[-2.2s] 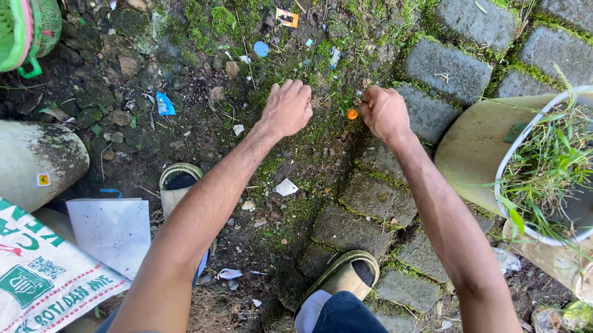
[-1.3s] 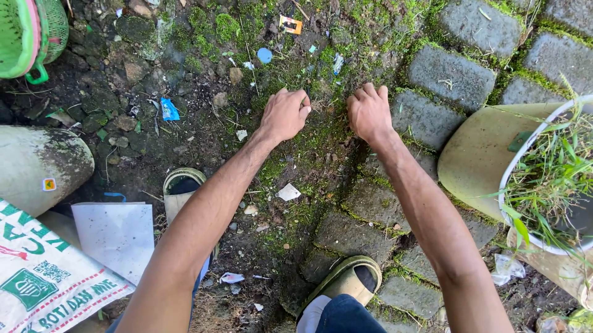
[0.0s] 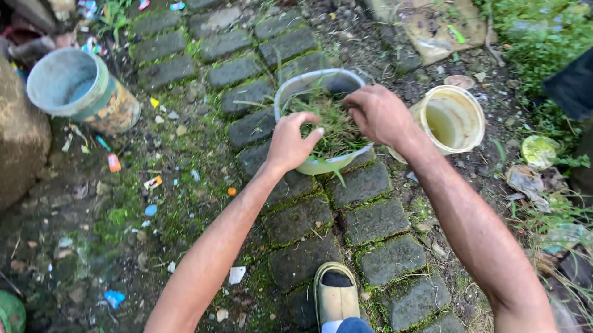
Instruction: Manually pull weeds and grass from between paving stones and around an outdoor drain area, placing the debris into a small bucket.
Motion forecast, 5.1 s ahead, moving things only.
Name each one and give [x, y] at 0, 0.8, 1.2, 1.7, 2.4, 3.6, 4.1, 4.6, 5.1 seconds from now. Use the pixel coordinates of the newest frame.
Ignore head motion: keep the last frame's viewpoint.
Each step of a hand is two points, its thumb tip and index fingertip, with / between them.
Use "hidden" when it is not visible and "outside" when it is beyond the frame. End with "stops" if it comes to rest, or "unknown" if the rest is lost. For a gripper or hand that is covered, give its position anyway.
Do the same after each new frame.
bunch of long grass stems: hidden hidden hidden [498, 269] [498, 269] [464, 226] [464, 229] [490, 242] [486, 254]
left hand: [320, 131]/[317, 121] [331, 174]/[331, 162] [392, 183]/[383, 177] [409, 190]/[420, 190] [433, 222]/[439, 223] [434, 214]/[437, 207] [438, 216]/[436, 209] [436, 216]/[433, 210] [439, 226]/[435, 221]
right hand: [354, 111]/[347, 103] [346, 157]/[344, 142] [396, 182]/[396, 171] [427, 211]/[424, 206] [452, 256]/[451, 253] [443, 226]/[445, 229] [449, 229]/[453, 233] [473, 241]/[472, 244] [469, 256]/[464, 262]

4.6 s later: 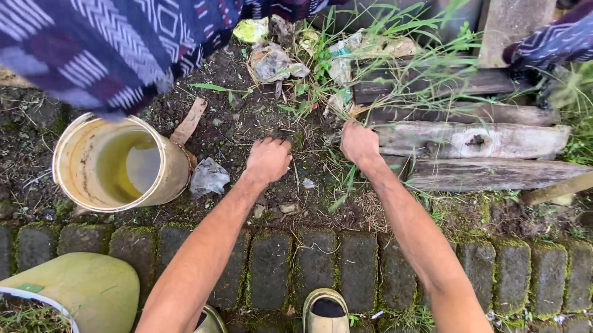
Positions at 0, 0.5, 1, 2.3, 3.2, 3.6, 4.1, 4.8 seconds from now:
bunch of long grass stems: [352, 139] [358, 150] [344, 158] [322, 157] [325, 153] [310, 159] [305, 182] [331, 186]
left hand: [288, 159]/[283, 151] [300, 164]/[295, 159] [309, 171]/[302, 174] [307, 159]/[297, 158] [311, 161]/[311, 155] [274, 180]/[271, 177] [277, 191]/[271, 180] [320, 179]/[324, 170]
right hand: [348, 131]/[352, 131] [357, 146]/[359, 152] [343, 148]/[345, 155] [330, 152]/[334, 157] [333, 154]/[340, 158] [336, 141]/[340, 142] [314, 174]/[320, 177] [328, 186]/[331, 191]

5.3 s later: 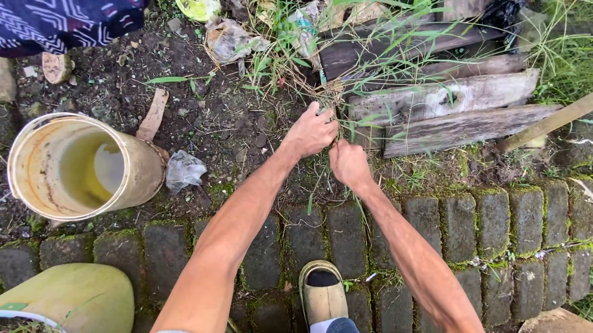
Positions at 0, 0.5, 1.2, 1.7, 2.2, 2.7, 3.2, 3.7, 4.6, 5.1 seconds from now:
pale green bucket with white rim: [65, 301] [65, 301] [65, 301] [65, 301] [65, 301] [65, 301] outside outside hidden hidden
bunch of long grass stems: [336, 139] [302, 120] [298, 136] [229, 190] [158, 313] outside hidden hidden hidden hidden
left hand: [330, 135]/[327, 130] [291, 116]/[288, 112] [287, 153]/[282, 146] [197, 227]/[181, 229] outside outside outside outside unknown
right hand: [335, 146]/[340, 151] [297, 193]/[304, 188] [301, 155]/[307, 149] [255, 205]/[251, 191] outside outside [167, 330]/[169, 306] outside unknown

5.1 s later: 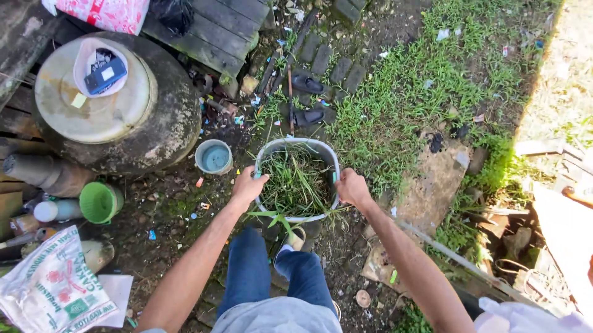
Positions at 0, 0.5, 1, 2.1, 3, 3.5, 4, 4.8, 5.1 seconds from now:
pale green bucket with white rim: [296, 180] [321, 110] [353, 74] [370, 77] [364, 77] stops
thin wooden stick: [291, 100] [291, 100] [291, 100] [291, 100] [299, 102] [284, 88] [273, 83] [308, 44] [304, 56]
black slide sandal: [308, 117] [308, 117] [308, 117] [308, 117] [313, 115] [306, 94] [301, 57] [304, 47] [304, 47]
black slide sandal: [307, 84] [307, 84] [307, 84] [307, 84] [307, 84] [315, 81] [312, 44] stops
left hand: [267, 177]/[258, 170] [293, 101]/[283, 97] [334, 66]/[322, 60] [352, 74]/[349, 66] [302, 103]/[301, 100] [286, 92]/[286, 90] [272, 88]/[274, 86] [310, 53]/[309, 46] [308, 88]/[309, 86]
right hand: [339, 179]/[343, 178] [358, 110]/[363, 109] [380, 76]/[384, 79] [385, 79]/[391, 82] [318, 111]/[314, 106] [311, 91]/[310, 86] [310, 51]/[312, 48] [320, 80]/[320, 77] [325, 94]/[323, 90]

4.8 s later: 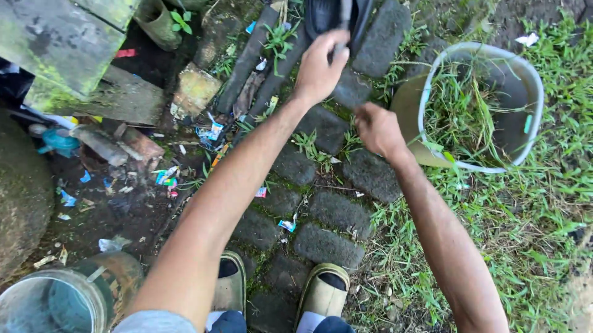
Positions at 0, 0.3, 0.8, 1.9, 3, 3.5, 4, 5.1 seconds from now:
thin wooden stick: [346, 17] [328, 73] stops
handful of small leafy weeds: [320, 153] [320, 153] [320, 153] [337, 163] [330, 160] [328, 159] [328, 161] [335, 164]
left hand: [341, 44]/[340, 24] [325, 131]/[328, 124] [316, 152]/[319, 143] [318, 164]/[321, 155] [323, 166]/[325, 156] stops
right hand: [359, 119]/[359, 109] [363, 143]/[359, 133] [351, 142]/[356, 138] [351, 162]/[356, 158] [332, 166]/[340, 162] [333, 165]/[339, 161] [334, 166]/[340, 164] [338, 170]/[343, 166]

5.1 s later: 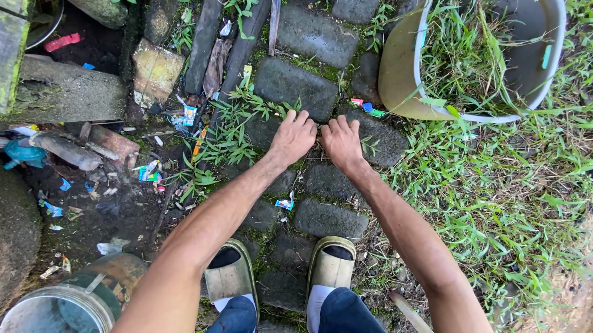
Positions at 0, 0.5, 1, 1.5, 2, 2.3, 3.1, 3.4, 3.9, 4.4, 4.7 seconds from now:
handful of small leafy weeds: [320, 131] [318, 130] [316, 130] [318, 129] [318, 127] [318, 125] [362, 98] [512, 53] [484, 53] hidden hidden
left hand: [307, 133]/[306, 129] [311, 136]/[308, 133] [311, 138]/[307, 136] [311, 136]/[308, 135] [308, 135]/[308, 135] [309, 133]/[307, 132] [354, 99]/[350, 97] [477, 70]/[505, 21] [386, 79]/[393, 53] [291, 116]/[295, 108] [292, 127]/[294, 122]
right hand: [323, 139]/[328, 133] [322, 139]/[323, 134] [320, 141]/[321, 136] [321, 142]/[320, 134] [322, 140]/[322, 133] [322, 138]/[322, 132] [375, 105]/[380, 97] [529, 69]/[546, 56] [493, 68]/[502, 52] [328, 131]/[327, 124] [317, 129]/[326, 126]

